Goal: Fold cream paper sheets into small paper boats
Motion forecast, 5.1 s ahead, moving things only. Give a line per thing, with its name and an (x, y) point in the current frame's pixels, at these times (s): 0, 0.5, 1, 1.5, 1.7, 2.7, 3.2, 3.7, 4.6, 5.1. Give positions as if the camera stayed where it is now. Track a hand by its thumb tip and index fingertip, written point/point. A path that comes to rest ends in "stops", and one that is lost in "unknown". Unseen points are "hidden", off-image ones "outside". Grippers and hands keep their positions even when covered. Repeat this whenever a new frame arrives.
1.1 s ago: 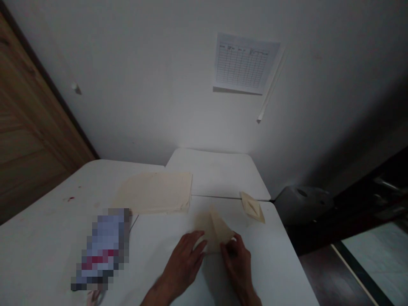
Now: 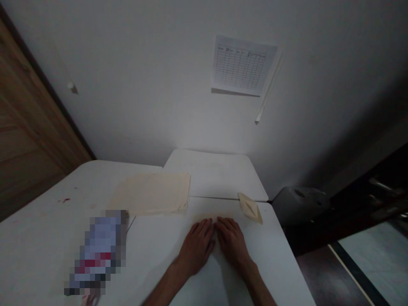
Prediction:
cream paper sheet: (214, 233) (208, 239) (205, 238) (205, 238) (205, 238) (212, 236) (214, 234) stops
left hand: (212, 242)/(217, 227) (195, 267)/(203, 245) (189, 264)/(197, 260) (184, 261)/(194, 256) (182, 261)/(193, 258) (208, 231)/(211, 232) stops
right hand: (222, 231)/(214, 225) (217, 240)/(212, 230) (214, 242)/(210, 223) (217, 257)/(212, 220) (217, 262)/(212, 220) (217, 262)/(215, 234) (217, 257)/(213, 260) (217, 259)/(214, 248) (215, 260)/(211, 249) (215, 259)/(209, 249)

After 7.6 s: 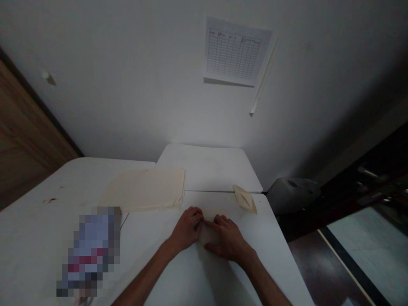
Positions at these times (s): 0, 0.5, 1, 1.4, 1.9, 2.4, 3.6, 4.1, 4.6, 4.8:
left hand: (200, 223)/(205, 223) (201, 221)/(205, 223) (193, 254)/(206, 249) (193, 255)/(205, 249) (191, 256)/(205, 247) (191, 256)/(207, 248) (192, 256)/(206, 248) (194, 254)/(206, 247) (192, 247)/(201, 241) (192, 246)/(201, 241)

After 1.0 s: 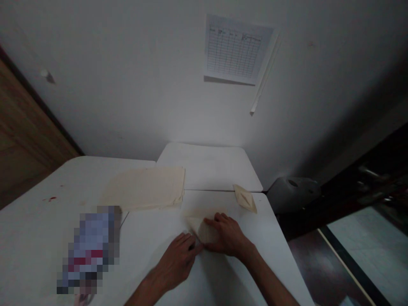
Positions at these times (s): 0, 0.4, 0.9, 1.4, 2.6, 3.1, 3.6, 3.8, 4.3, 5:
left hand: (193, 253)/(205, 248) (193, 254)/(205, 248) (191, 254)/(205, 246) (191, 255)/(207, 247) (191, 254)/(206, 247) (193, 253)/(206, 246) (191, 245)/(201, 240) (191, 245)/(201, 240) (186, 242)/(196, 235) (176, 227)/(181, 218)

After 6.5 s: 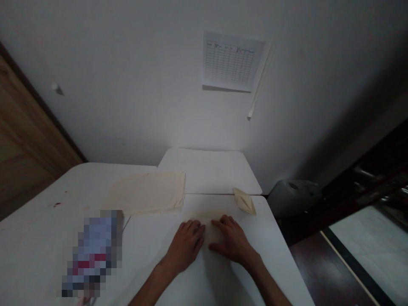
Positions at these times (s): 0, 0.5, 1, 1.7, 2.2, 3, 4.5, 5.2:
left hand: (201, 238)/(206, 230) (203, 242)/(208, 228) (205, 246)/(210, 238) (210, 242)/(216, 229) (205, 243)/(214, 232) (202, 248)/(206, 250) (206, 252)/(212, 245) (205, 252)/(212, 243)
right hand: (213, 249)/(212, 222) (227, 226)/(230, 213) (232, 238)/(224, 235) (232, 249)/(227, 253) (230, 244)/(219, 240) (212, 228)/(211, 228) (213, 226)/(210, 220) (213, 226)/(210, 217)

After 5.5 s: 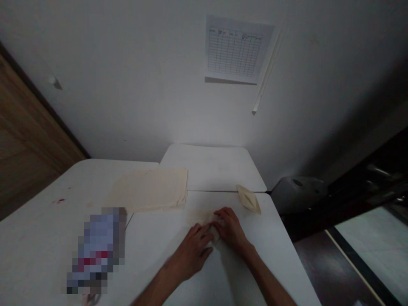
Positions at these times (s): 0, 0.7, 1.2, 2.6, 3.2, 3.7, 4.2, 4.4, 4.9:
left hand: (210, 249)/(215, 241) (211, 248)/(215, 242) (211, 249)/(214, 243) (209, 244)/(214, 241) (205, 226)/(210, 227) (205, 222)/(209, 211) (204, 223)/(207, 209) (204, 224)/(206, 212) (204, 224)/(204, 216)
right hand: (216, 222)/(214, 215) (223, 252)/(212, 243) (224, 248)/(218, 242) (221, 233)/(220, 228) (221, 224)/(221, 227) (220, 223)/(214, 210) (220, 224)/(214, 206) (220, 225)/(215, 209) (215, 225)/(215, 212)

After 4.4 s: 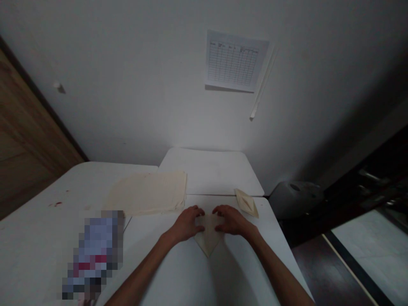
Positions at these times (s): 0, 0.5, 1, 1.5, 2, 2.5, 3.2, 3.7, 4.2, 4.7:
left hand: (202, 228)/(204, 216) (202, 228)/(202, 220) (203, 226)/(203, 227) (199, 229)/(204, 229) (199, 239)/(205, 230) (195, 244)/(209, 234) (199, 245)/(209, 236) (207, 240)/(212, 230) (207, 240)/(212, 229) (204, 240)/(208, 228)
right hand: (218, 229)/(213, 213) (213, 229)/(214, 216) (216, 225)/(214, 224) (216, 231)/(213, 229) (216, 239)/(214, 232) (215, 233)/(208, 227) (219, 237)/(211, 226) (229, 235)/(225, 227) (231, 233)/(228, 229) (232, 236)/(228, 227)

